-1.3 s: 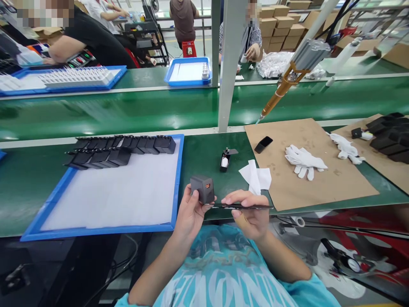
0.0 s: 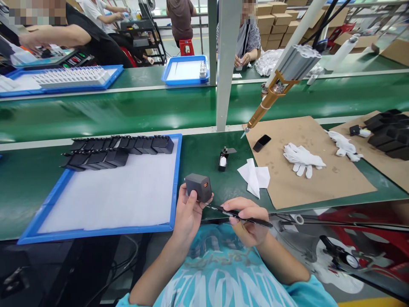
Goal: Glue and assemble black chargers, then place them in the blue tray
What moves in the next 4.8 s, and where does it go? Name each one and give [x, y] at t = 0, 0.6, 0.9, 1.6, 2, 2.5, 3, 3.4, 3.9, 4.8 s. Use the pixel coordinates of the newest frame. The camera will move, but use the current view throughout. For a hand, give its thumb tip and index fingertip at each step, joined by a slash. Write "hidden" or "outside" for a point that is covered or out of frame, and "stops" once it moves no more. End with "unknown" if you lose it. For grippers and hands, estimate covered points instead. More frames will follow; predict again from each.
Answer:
black charger: [199, 188] [198, 187] [198, 187] [135, 158] [124, 156] stops
black charger: [223, 159] [223, 159] [223, 159] [223, 159] [223, 159] [223, 159] [205, 172] [203, 171] [198, 170] [197, 201]
black tweezers: [243, 217] [243, 212] [240, 204] [238, 186] [241, 181] [246, 170] [240, 173] stops
gold and silver glue dispenser: [277, 88] [277, 88] [277, 88] [277, 88] [277, 88] [277, 88] [277, 88] [286, 83] [280, 99] hidden
left hand: [194, 190]/[192, 186] [193, 188]/[192, 185] [195, 188]/[192, 185] [141, 162]/[133, 156] [130, 157]/[121, 155] [205, 162]/[199, 144] [213, 184]/[213, 155] [211, 181]/[210, 162] [202, 176]/[198, 167] [204, 203]/[197, 194]
right hand: [234, 219]/[240, 218] [234, 213]/[238, 214] [237, 207]/[241, 205] [234, 189]/[234, 183] [238, 183]/[238, 169] [244, 171]/[242, 161] [271, 122]/[288, 105] [258, 116]/[269, 99] [245, 126]/[246, 115] [235, 175]/[222, 156]

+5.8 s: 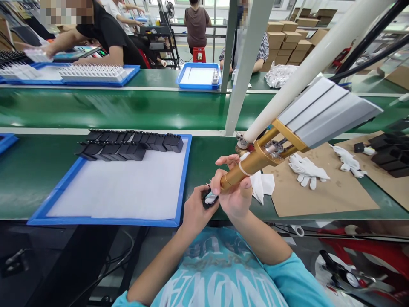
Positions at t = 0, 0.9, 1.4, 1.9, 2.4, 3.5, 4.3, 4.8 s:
black charger: [209, 196] [201, 184] [200, 180] [196, 177] [195, 176] [210, 181] [211, 185] [212, 186]
black tweezers: [246, 177] [246, 177] [246, 177] [246, 177] [244, 175] [236, 193] stops
gold and silver glue dispenser: [271, 151] [279, 143] [289, 116] [285, 113] [296, 95] stops
left hand: [217, 198]/[208, 190] [201, 181]/[194, 179] [192, 174]/[206, 178] [189, 175]/[205, 174] [196, 173]/[202, 173] [215, 192]/[209, 176] [214, 194]/[212, 179] [214, 194]/[211, 179]
right hand: [247, 178]/[229, 161] [264, 172]/[249, 157] [250, 151]/[263, 133] [247, 157]/[266, 136] [242, 177]/[242, 170] [237, 198]/[234, 193] [227, 199]/[226, 195] [231, 200]/[229, 195]

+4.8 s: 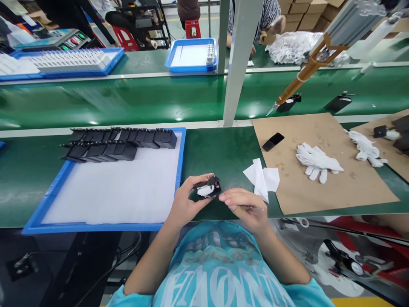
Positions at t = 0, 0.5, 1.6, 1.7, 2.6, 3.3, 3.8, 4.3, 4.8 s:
black charger: [208, 188] [208, 189] [209, 190] [208, 191] [209, 188] [205, 180] [207, 181] [206, 180] [206, 184]
black charger: [288, 104] [288, 104] [288, 104] [288, 104] [288, 104] [288, 104] [229, 125] [199, 136] [205, 140]
black tweezers: [235, 202] [235, 204] [238, 202] [236, 204] [239, 197] [250, 162] [247, 163] stops
left hand: [211, 197]/[207, 180] [212, 197]/[209, 181] [212, 198]/[209, 182] [212, 198]/[209, 182] [213, 196]/[210, 182] [212, 178]/[214, 169] [205, 183]/[211, 178] [209, 184]/[212, 176] [210, 185]/[213, 175]
right hand: [229, 205]/[226, 203] [227, 207]/[224, 206] [231, 207]/[227, 206] [232, 207]/[228, 207] [241, 203]/[236, 201] [242, 160]/[242, 148] [200, 112]/[201, 104] [205, 141]/[198, 136] [220, 180]/[212, 168]

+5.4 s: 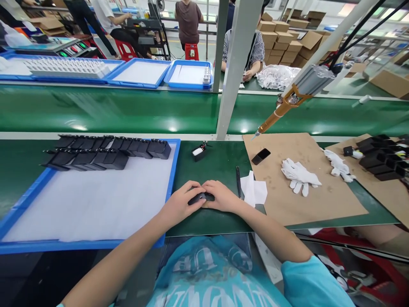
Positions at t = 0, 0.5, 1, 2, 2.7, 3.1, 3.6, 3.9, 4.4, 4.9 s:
black charger: [200, 198] [205, 196] [188, 187] [122, 155] [119, 157] [127, 160] stops
black charger: [284, 129] [284, 129] [284, 129] [284, 129] [156, 117] [202, 179] [200, 190] [193, 205] [197, 208] [190, 212]
gold and silver glue dispenser: [289, 101] [289, 101] [289, 101] [289, 101] [289, 101] [289, 101] [289, 101] [285, 104] [269, 155] [260, 164]
left hand: [202, 199]/[206, 192] [204, 201]/[207, 192] [183, 173]/[192, 173] [131, 155]/[123, 144] [129, 153]/[110, 139] [139, 163]/[136, 151] [205, 195]/[206, 167] [198, 204]/[200, 180] [203, 207]/[196, 194] [199, 208]/[194, 200]
right hand: [199, 205]/[198, 195] [202, 204]/[199, 196] [209, 195]/[200, 187] [205, 181]/[198, 174] [166, 125]/[167, 115] [206, 183]/[204, 162] [273, 134]/[297, 116] [258, 131]/[268, 115] [238, 170]/[230, 153] [231, 185]/[223, 167]

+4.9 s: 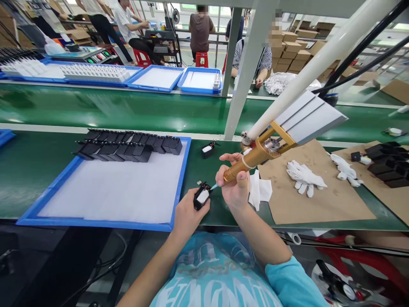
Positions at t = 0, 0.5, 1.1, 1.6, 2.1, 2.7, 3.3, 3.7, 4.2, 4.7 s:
black charger: [202, 196] [202, 196] [205, 194] [204, 192] [207, 190] [213, 190] [214, 190] [213, 191] [214, 197] hidden
gold and silver glue dispenser: [267, 148] [265, 147] [261, 151] [265, 147] [275, 145] [275, 146] [275, 146] [276, 140] [282, 129] [286, 111]
left hand: [207, 199]/[202, 192] [207, 199]/[202, 191] [214, 196]/[207, 185] [207, 197]/[205, 188] [208, 188]/[210, 182] [210, 189]/[213, 185] [212, 189]/[210, 184] [199, 177]/[207, 179] [196, 181]/[206, 181] [208, 170]/[208, 157]
right hand: [240, 171]/[233, 159] [242, 171]/[234, 156] [235, 176]/[225, 168] [255, 169]/[236, 156] [267, 167]/[252, 156] [268, 167]/[254, 158] [265, 165]/[254, 157] [260, 161]/[260, 153] [251, 156]/[266, 144] [219, 187]/[212, 177]

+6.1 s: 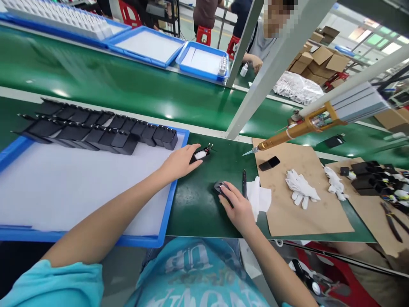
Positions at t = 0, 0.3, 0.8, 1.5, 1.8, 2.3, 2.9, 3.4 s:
black charger: [222, 188] [223, 192] [225, 193] [221, 194] [219, 193] [225, 189] [226, 185] [231, 184]
left hand: [200, 160]/[200, 146] [200, 161]/[200, 147] [212, 178]/[213, 151] [230, 213]/[224, 183] [231, 213]/[222, 184] [220, 199]/[232, 174] [218, 192]/[226, 170] [201, 164]/[204, 152]
right hand: [226, 196]/[224, 185] [227, 199]/[225, 188] [226, 205]/[232, 191] [227, 188]/[211, 188] [227, 188]/[211, 192] [226, 197]/[235, 187] [225, 195]/[227, 182] [230, 188]/[232, 179]

